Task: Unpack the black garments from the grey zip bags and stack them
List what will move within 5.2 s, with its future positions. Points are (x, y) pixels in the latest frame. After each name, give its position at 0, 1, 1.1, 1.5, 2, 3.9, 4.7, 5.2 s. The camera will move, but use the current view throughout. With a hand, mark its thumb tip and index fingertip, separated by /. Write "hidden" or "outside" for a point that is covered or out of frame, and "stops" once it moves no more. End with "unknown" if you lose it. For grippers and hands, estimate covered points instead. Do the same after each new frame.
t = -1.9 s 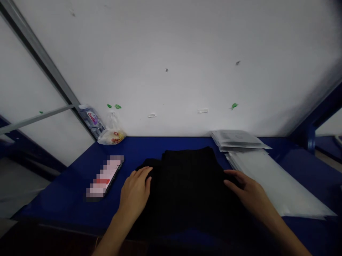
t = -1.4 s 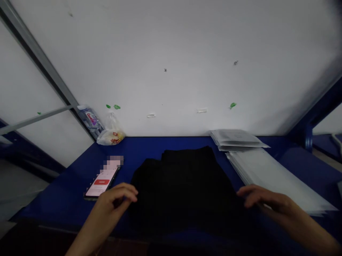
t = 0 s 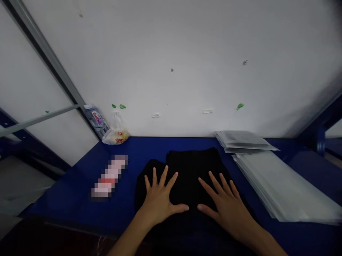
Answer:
grey ROCKBROS zip bag: (246, 139) (223, 178) (220, 198) (216, 214) (200, 194) (296, 182) stops
black garment: hidden hidden hidden hidden hidden (195, 168) (205, 181) (196, 193)
right hand: (201, 204)/(200, 178) (241, 166)/(235, 171) (237, 183)/(228, 190) (207, 164)/(209, 176) (230, 177)/(242, 190) (289, 160)/(292, 159) (211, 177)/(210, 169) (223, 185)/(227, 164)

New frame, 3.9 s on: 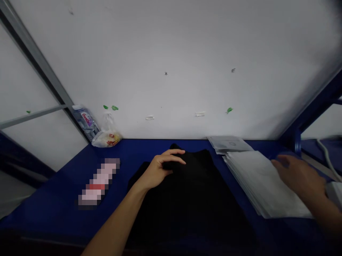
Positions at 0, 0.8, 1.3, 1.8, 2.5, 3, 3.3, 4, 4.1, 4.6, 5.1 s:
black garment: (188, 171) (197, 183) (189, 195) (187, 194) (186, 157) (184, 185) (185, 188) (184, 191) stops
left hand: (178, 169)/(186, 164) (192, 185)/(184, 160) (176, 213)/(176, 188) (160, 195)/(166, 189) (125, 156)/(131, 148) (142, 184)/(137, 177) (145, 185)/(146, 176) (124, 205)/(126, 210) (130, 198)/(133, 199) (172, 215)/(161, 177) unknown
right hand: (272, 160)/(275, 160) (203, 179)/(203, 171) (215, 187)/(218, 166) (214, 180)/(214, 163) (241, 150)/(244, 135) (221, 183)/(217, 171) (225, 181)/(224, 170) (256, 192)/(251, 196) (249, 187)/(242, 188) (197, 204)/(205, 178) (217, 151)/(217, 150)

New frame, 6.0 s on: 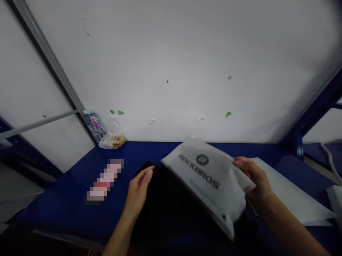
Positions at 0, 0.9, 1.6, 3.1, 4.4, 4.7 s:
grey ROCKBROS zip bag: (208, 181) (187, 210) (199, 180) (278, 188) stops
black garment: hidden hidden hidden (186, 185) (189, 193) (191, 189)
left hand: (152, 170)/(155, 166) (165, 164)/(164, 176) (166, 177)/(169, 175) (180, 186)/(182, 177) (155, 182)/(156, 175) (127, 170)/(131, 166)
right hand: (234, 163)/(248, 176) (207, 181)/(219, 192) (210, 184)/(209, 172) (246, 164)/(243, 159) (222, 184)/(225, 166) unknown

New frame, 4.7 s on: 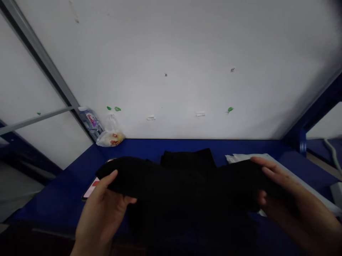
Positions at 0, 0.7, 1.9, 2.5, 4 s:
black garment: (190, 188) (184, 186) (183, 189) (184, 190) (183, 192)
left hand: (122, 170)/(126, 166) (141, 177)/(142, 172) (141, 164)/(142, 156) (155, 175)/(157, 171) (181, 161)/(176, 153)

